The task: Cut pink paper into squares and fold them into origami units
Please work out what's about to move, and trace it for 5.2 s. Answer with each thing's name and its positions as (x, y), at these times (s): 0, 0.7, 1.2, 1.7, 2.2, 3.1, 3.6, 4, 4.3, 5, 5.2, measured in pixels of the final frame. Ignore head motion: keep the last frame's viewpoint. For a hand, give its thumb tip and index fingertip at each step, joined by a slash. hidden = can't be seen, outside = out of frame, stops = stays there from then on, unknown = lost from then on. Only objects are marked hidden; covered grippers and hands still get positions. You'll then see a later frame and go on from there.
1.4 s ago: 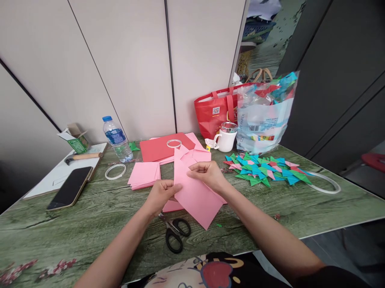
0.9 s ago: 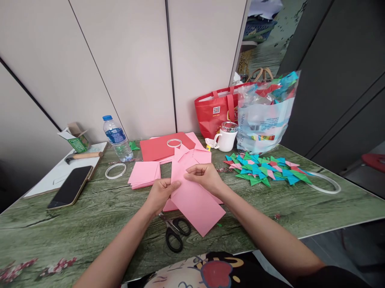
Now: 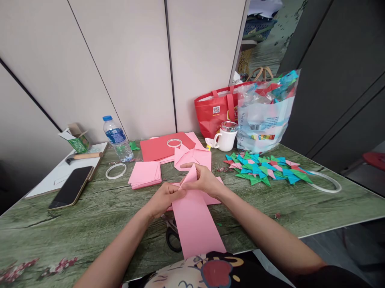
pink paper strip with folded pointed ends: (194, 216) (189, 217) (193, 200) (203, 171) (183, 182) (165, 167) (165, 168) (160, 165) stops
left hand: (189, 193)/(179, 206) (190, 195)/(178, 208) (185, 184)/(186, 195) (181, 178)/(186, 181) (174, 174)/(176, 179) (165, 169)/(168, 167) (179, 180)/(173, 165) (172, 175)/(168, 170) (173, 175)/(169, 172) (174, 176)/(171, 177) (174, 176)/(169, 178)
right hand: (183, 188)/(181, 167) (198, 165)/(201, 153) (186, 179)/(188, 175) (203, 156)/(203, 153) (188, 170)/(184, 169) (186, 172)/(188, 170) (182, 176)/(189, 169) (178, 182)/(179, 179) (175, 186)/(177, 183) (174, 187)/(176, 186) (173, 189)/(176, 188)

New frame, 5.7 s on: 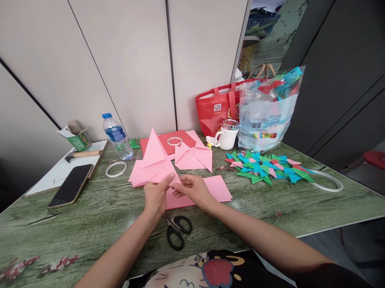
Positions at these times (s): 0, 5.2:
pink paper strip with folded pointed ends: (158, 162) (178, 151)
left hand: (174, 175)/(170, 176) (137, 222)/(139, 204)
right hand: (174, 186)/(175, 184) (184, 171)/(189, 173)

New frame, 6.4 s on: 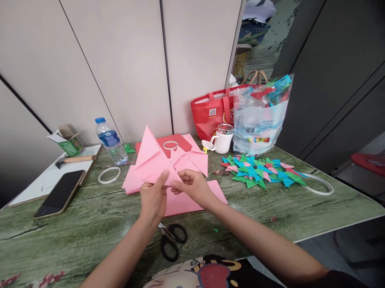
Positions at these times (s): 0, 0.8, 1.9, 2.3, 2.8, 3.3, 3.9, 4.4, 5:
pink paper strip with folded pointed ends: (154, 162) (147, 165) (148, 165) (148, 166) (145, 166) (161, 166) (173, 165) (176, 163) (169, 159)
left hand: (170, 172)/(165, 170) (162, 171)/(160, 171) (165, 173)/(160, 173) (164, 173)/(159, 172) (162, 172)/(155, 171) (172, 178)/(168, 175) (181, 182)/(179, 178) (185, 187)/(181, 192) (179, 182)/(176, 187)
right hand: (171, 183)/(174, 181) (174, 185)/(173, 184) (170, 186)/(170, 191) (171, 186)/(172, 190) (173, 187)/(173, 190) (181, 178)/(182, 174) (184, 174)/(190, 169) (186, 171)/(188, 171) (178, 184)/(177, 175)

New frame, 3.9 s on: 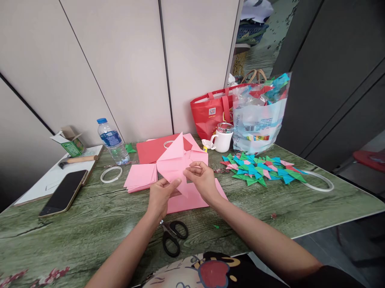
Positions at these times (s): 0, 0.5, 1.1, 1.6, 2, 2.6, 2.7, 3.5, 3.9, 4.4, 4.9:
pink paper strip with folded pointed ends: (174, 163) (176, 161) (169, 157) (168, 161) (166, 161) (165, 161) (165, 161) (167, 162) (167, 160) (164, 173) (161, 173)
left hand: (181, 180)/(180, 176) (186, 184)/(182, 189) (180, 179)/(177, 184) (178, 181)/(174, 180) (175, 182)/(173, 180) (176, 184)/(175, 182) (177, 184)/(176, 182) (165, 177)/(163, 172) (163, 176)/(158, 171) (146, 165)/(156, 167) (156, 173)/(156, 176)
right hand: (184, 172)/(190, 167) (187, 169)/(188, 169) (179, 181)/(177, 173) (182, 183)/(176, 172) (183, 186)/(174, 172) (184, 186)/(175, 172) (185, 186)/(175, 173) (187, 185)/(176, 171) (188, 184)/(177, 171) (193, 186)/(177, 180) (185, 174)/(186, 172)

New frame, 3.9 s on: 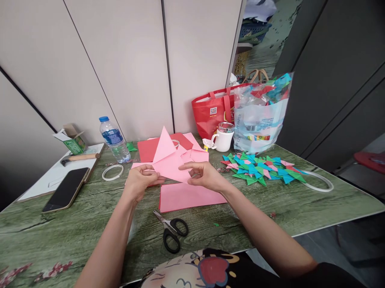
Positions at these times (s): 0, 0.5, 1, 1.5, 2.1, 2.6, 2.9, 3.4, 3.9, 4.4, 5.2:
pink paper strip with folded pointed ends: (168, 158) (166, 171) (162, 171) (192, 157) stops
pink rectangular paper strip: (192, 194) (192, 194) (192, 194) (192, 194) (192, 194) (192, 194) (191, 196) (187, 174) (166, 180) (157, 169) (163, 170)
left hand: (164, 174)/(159, 169) (148, 163)/(158, 165) (158, 172)/(157, 174) (182, 213)/(181, 182) (182, 212)/(179, 185) (183, 212)/(181, 185) (180, 201)/(180, 178) (168, 180)/(166, 170) (169, 179)/(170, 169) (164, 176)/(165, 164) (174, 185)/(172, 171)
right hand: (189, 182)/(178, 170) (194, 185)/(178, 178) (186, 173)/(186, 170) (200, 164)/(200, 156) (185, 200)/(183, 185) unknown

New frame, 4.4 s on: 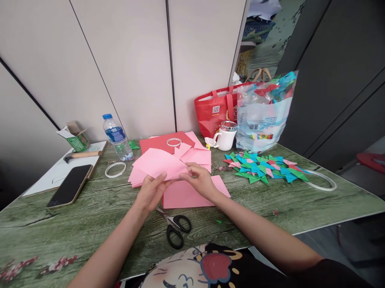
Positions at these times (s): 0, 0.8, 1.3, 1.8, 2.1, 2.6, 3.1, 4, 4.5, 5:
left hand: (168, 173)/(168, 161) (178, 182)/(175, 168) (173, 176)/(170, 173) (173, 180)/(171, 164) (170, 175)/(166, 161) (173, 179)/(169, 169) (173, 179)/(173, 162) (176, 176)/(172, 165) (178, 178)/(177, 169) (177, 177)/(176, 169)
right hand: (181, 176)/(183, 177) (182, 174)/(187, 170) (179, 178)/(180, 173) (178, 178)/(178, 180) (178, 179)/(177, 184) (174, 188)/(174, 185) (173, 191)/(173, 195) (174, 185)/(176, 193) (175, 182)/(178, 192) (176, 182)/(177, 193)

